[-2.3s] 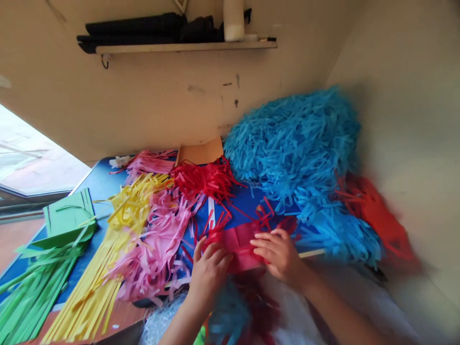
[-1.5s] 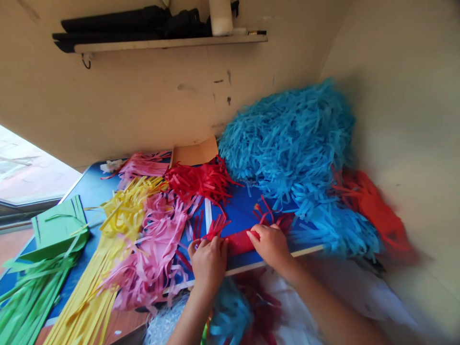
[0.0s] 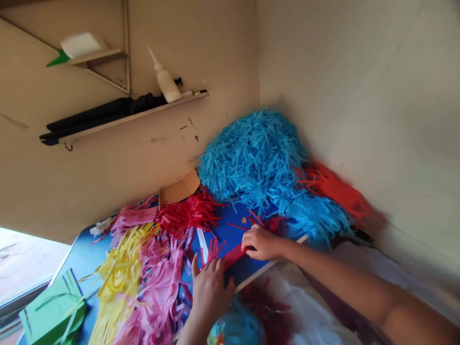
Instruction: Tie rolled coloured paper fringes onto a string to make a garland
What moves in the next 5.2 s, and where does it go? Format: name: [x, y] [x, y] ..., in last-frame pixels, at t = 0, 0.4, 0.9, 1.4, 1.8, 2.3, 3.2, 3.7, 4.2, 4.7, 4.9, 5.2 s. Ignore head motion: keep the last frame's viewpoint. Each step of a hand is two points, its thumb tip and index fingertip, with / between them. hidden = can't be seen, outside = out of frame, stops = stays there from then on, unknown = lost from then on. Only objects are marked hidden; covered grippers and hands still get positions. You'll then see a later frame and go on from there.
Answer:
left hand: [226, 272]/[228, 261] [221, 270]/[230, 270] [218, 278]/[218, 279] [223, 275]/[222, 264] [223, 273]/[229, 273] [220, 261]/[219, 272] [224, 264]/[231, 259] [222, 261]/[228, 257] [216, 266]/[224, 266] [218, 258]/[220, 265] [219, 258]/[219, 264] [220, 261]/[229, 259]
right hand: [248, 251]/[245, 253] [247, 252]/[245, 253] [247, 252]/[246, 253] [247, 251]/[246, 254] [247, 251]/[247, 253] [242, 244]/[247, 245] [240, 253]/[241, 251] [237, 256]/[236, 249] [245, 247]/[246, 248] [245, 241]/[248, 242] [245, 241]/[249, 241] [240, 250]/[241, 249]

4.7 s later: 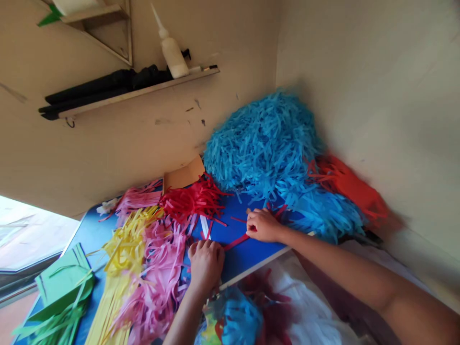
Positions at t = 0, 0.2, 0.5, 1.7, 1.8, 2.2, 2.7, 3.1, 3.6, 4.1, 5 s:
red paper fringe: [236, 242] [236, 242] [233, 242] [234, 241] [235, 241] [236, 242] [237, 241] [232, 241] [240, 286] [243, 310] [246, 313]
left hand: [220, 246]/[221, 252] [221, 246]/[221, 251] [222, 249]/[231, 248] [224, 249]/[231, 247] [223, 253]/[230, 249] [222, 249]/[222, 252] [225, 249]/[237, 246] [228, 246]/[235, 246] [231, 288]/[237, 286] [229, 298]/[231, 293] [225, 279]/[232, 286]
right hand: [247, 232]/[251, 233] [248, 231]/[252, 232] [242, 239]/[244, 238] [239, 236]/[241, 240] [244, 235]/[245, 238] [248, 233]/[249, 233] [245, 234]/[244, 236] [237, 241]/[241, 242] [240, 297]/[246, 288] [221, 286]/[227, 278] [241, 200]/[240, 204]

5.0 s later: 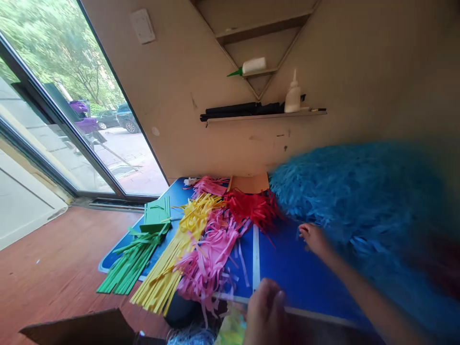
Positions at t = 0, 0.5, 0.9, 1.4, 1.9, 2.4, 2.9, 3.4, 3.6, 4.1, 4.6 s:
red paper fringe: [297, 335] [294, 339] outside outside outside outside outside outside outside outside outside
white ribbon string: hidden [290, 299] [298, 302] [299, 306] [306, 307] [307, 306] [309, 313] outside outside outside outside
left hand: [282, 288]/[282, 300] [289, 291]/[290, 298] [294, 296]/[296, 304] [296, 301]/[298, 311] [301, 309]/[302, 312] [308, 314]/[306, 313] [308, 315]/[313, 323] [298, 311]/[293, 306] [316, 325]/[310, 324] outside [312, 342]/outside
right hand: [301, 229]/[297, 232] [299, 292]/[298, 286] [302, 293]/[304, 292] [302, 300]/[305, 303] [311, 303]/[309, 300] [312, 310]/[311, 314] [316, 316]/[311, 319] outside outside outside unknown

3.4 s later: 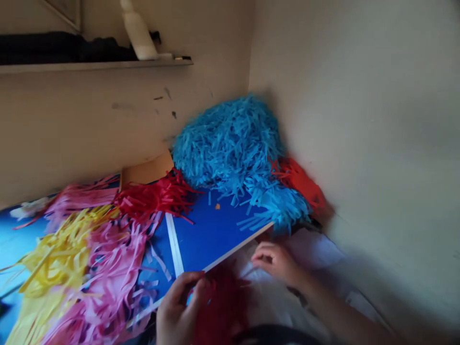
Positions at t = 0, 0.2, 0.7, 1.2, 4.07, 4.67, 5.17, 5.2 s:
red paper fringe: [219, 302] [227, 303] [242, 291] [241, 284] [225, 310] [199, 304] stops
pink paper fringe: hidden hidden hidden hidden hidden [112, 277] [115, 263] [115, 263]
white ribbon string: [246, 272] [248, 274] [282, 245] [283, 251] hidden [295, 219] stops
left hand: [206, 277]/[204, 275] [221, 276]/[219, 277] [241, 276]/[242, 282] [235, 275]/[237, 281] [214, 285]/[214, 272] [95, 292]/[100, 277] [134, 270]/[134, 271] [134, 271]/[134, 273]
right hand: [249, 265]/[247, 264] [258, 280]/[257, 284] [336, 226]/[329, 220] [451, 180]/[442, 187] [242, 208]/[236, 199] [131, 238]/[134, 235] [141, 232]/[140, 232] [141, 234]/[141, 234]

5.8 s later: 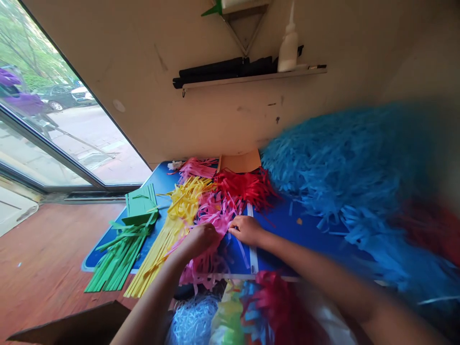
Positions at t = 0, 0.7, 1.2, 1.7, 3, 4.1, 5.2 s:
pink paper fringe: [218, 230] [216, 235] [217, 236] [218, 228] [202, 231] [264, 216] [280, 235]
left hand: [216, 238]/[219, 240] [221, 227]/[216, 228] [214, 227]/[214, 231] [213, 225]/[216, 227] [182, 197]/[183, 200] [248, 235]/[260, 225] [265, 230]/[265, 234]
right hand: [229, 230]/[228, 231] [230, 231]/[230, 233] [230, 232]/[229, 233] [227, 231]/[225, 227] [209, 254]/[213, 232] unknown

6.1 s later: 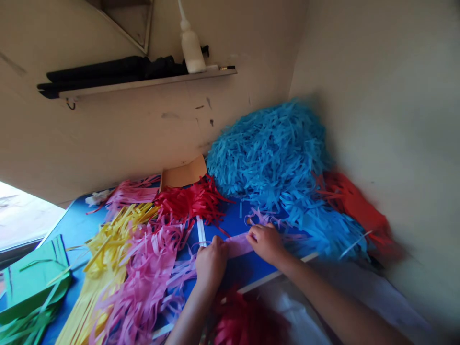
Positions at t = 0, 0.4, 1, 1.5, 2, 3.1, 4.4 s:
left hand: [221, 243]/[221, 245] [223, 243]/[222, 243] [224, 256]/[230, 253] [225, 250]/[229, 250] [218, 240]/[218, 249] [217, 240]/[220, 237] [216, 253]/[226, 250]
right hand: [249, 233]/[251, 238] [249, 232]/[251, 234] [255, 244]/[246, 242] [249, 248]/[246, 241] [248, 229]/[250, 233] [249, 230]/[249, 232] [246, 236]/[247, 240]

